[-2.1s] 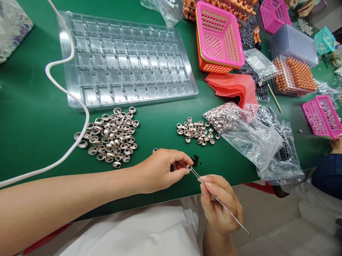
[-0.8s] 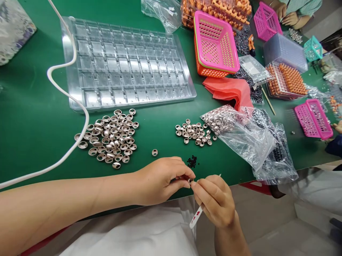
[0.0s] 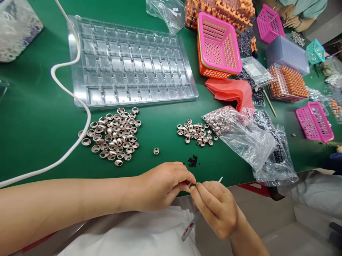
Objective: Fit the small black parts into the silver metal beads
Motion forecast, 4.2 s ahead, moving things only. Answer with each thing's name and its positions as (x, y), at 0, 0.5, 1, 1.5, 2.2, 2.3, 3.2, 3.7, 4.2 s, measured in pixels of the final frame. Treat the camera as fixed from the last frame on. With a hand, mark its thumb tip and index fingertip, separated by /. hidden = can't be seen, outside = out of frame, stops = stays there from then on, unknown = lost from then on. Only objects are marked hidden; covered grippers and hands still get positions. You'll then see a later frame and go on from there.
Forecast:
metal tweezers: (201, 210) (201, 211) (201, 210) (201, 209) (206, 208) (205, 209) (199, 207) (209, 204) (210, 205)
left hand: (189, 185)/(194, 191) (188, 184)/(194, 190) (188, 184)/(194, 190) (188, 183)/(194, 189) (192, 184)/(196, 186) (191, 184)/(195, 187) (187, 182)/(193, 187) (193, 182)/(197, 183) (195, 185)/(197, 184)
right hand: (206, 207)/(190, 193) (203, 204)/(190, 193) (206, 208)/(191, 192) (204, 205)/(189, 191) (202, 196)/(196, 189) (204, 199)/(194, 191) (197, 195)/(187, 191) (199, 185)/(197, 183) (199, 186)/(199, 184)

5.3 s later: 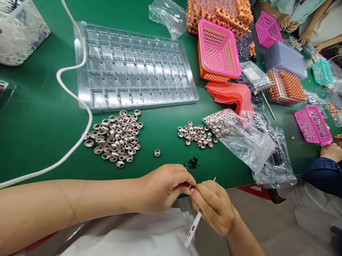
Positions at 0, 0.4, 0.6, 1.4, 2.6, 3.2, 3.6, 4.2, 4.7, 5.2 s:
metal tweezers: (200, 213) (202, 209) (213, 208) (211, 206) (212, 183) (209, 194) (206, 193) (215, 195) (219, 194) (215, 192)
silver metal bead: (191, 188) (193, 182) (195, 183) (196, 184) (194, 180) (197, 184) hidden hidden hidden hidden
silver metal bead: (157, 153) (157, 153) (157, 153) (157, 153) (157, 153) (157, 153) (157, 153) (157, 153) (158, 150) (165, 155)
left hand: (189, 186)/(195, 192) (191, 185)/(195, 186) (195, 187)/(198, 185) (197, 190)/(201, 184) (201, 187)/(192, 188) (200, 195)/(195, 183) (189, 176)/(191, 169) (137, 140)/(144, 140) (156, 152)/(160, 150) (162, 160)/(168, 154)
right hand: (202, 204)/(189, 193) (198, 192)/(191, 189) (199, 188)/(200, 187) (199, 188)/(199, 187) (200, 183)/(197, 185) (197, 189)/(197, 188) (198, 187)/(194, 183) (206, 188)/(203, 185) (208, 187)/(206, 183) (204, 186)/(202, 182)

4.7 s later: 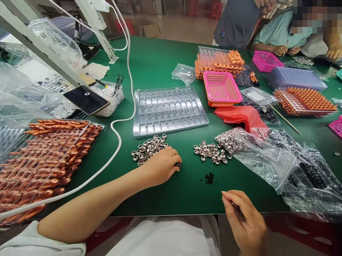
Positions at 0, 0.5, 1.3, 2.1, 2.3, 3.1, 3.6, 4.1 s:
metal tweezers: (237, 210) (233, 208) (229, 207) (234, 212) (240, 214) (255, 204) (245, 188) (239, 189)
silver metal bead: (178, 165) (184, 166) (183, 172) hidden hidden hidden hidden hidden
silver metal bead: (203, 158) (203, 158) (203, 158) (203, 158) (203, 158) (203, 166) (203, 171) (204, 171)
left hand: (177, 167)/(180, 165) (182, 170)/(186, 166) (180, 176)/(186, 175) (197, 164)/(199, 162) (202, 162)/(202, 160) (202, 173)/(208, 169) (205, 175)/(208, 171) (203, 173)/(207, 172)
right hand: (225, 202)/(222, 197) (222, 202)/(219, 196) (219, 200)/(215, 194) (224, 204)/(220, 198) (227, 206)/(224, 200) (261, 205)/(241, 192) (237, 184)/(238, 183) (229, 185)/(230, 182)

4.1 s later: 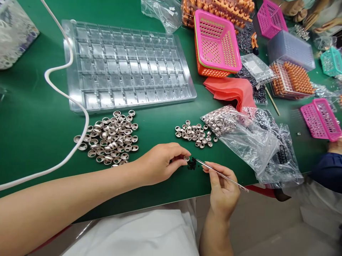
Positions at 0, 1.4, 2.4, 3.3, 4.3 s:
metal tweezers: (222, 175) (222, 178) (219, 179) (219, 178) (216, 193)
right hand: (212, 170)/(214, 167) (209, 173)/(212, 169) (205, 173)/(206, 171) (205, 172)/(205, 171) (200, 181)/(200, 179)

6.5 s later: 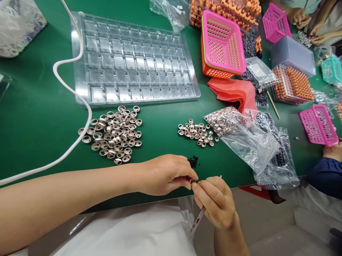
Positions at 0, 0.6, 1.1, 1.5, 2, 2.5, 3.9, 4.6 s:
metal tweezers: (204, 208) (202, 217) (204, 219) (202, 215) (202, 218) (203, 214) (198, 202) (233, 204)
silver metal bead: (192, 181) (193, 187) (195, 189) (193, 190) (193, 189) (194, 187) (193, 178) (196, 181)
left hand: (193, 186)/(198, 187) (192, 188)/(198, 193) (193, 190)/(200, 196) (192, 190)/(199, 196) (191, 188)/(198, 193) (193, 187)/(199, 193) (193, 182)/(198, 183) (197, 187)/(199, 183)
right hand: (197, 193)/(191, 189) (205, 205)/(191, 196) (207, 209)/(194, 197) (204, 208)/(192, 198) (204, 205)/(192, 195) (207, 205)/(193, 193) (199, 187)/(193, 183) (218, 187)/(217, 185)

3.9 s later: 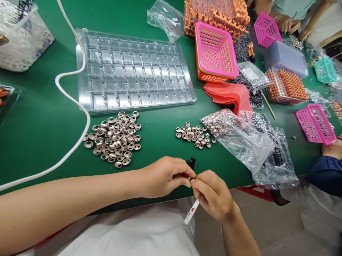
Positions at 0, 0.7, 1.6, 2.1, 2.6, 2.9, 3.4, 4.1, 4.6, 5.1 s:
metal tweezers: (196, 203) (229, 203) (235, 189) (232, 196) (222, 220) (208, 217) (205, 223) (204, 223) (213, 206) (214, 201)
silver metal bead: (191, 179) (193, 181) (192, 179) (191, 177) (193, 183) (192, 189) (192, 193) (192, 194) (194, 181) (193, 180)
left hand: (191, 183)/(195, 184) (194, 188)/(196, 183) (193, 186)/(194, 182) (192, 183)/(194, 180) (193, 187)/(197, 185) (194, 194)/(198, 194) (192, 196)/(197, 200) (189, 194)/(195, 200) (200, 184)/(198, 185) (202, 178)/(191, 185)
right hand: (197, 187)/(191, 184) (215, 187)/(213, 184) (225, 186)/(227, 182) (221, 192)/(222, 186) (205, 194)/(203, 191) (198, 194)/(192, 192) (200, 208)/(189, 200) (195, 203)/(187, 202) (196, 185)/(196, 184) (196, 184)/(197, 183)

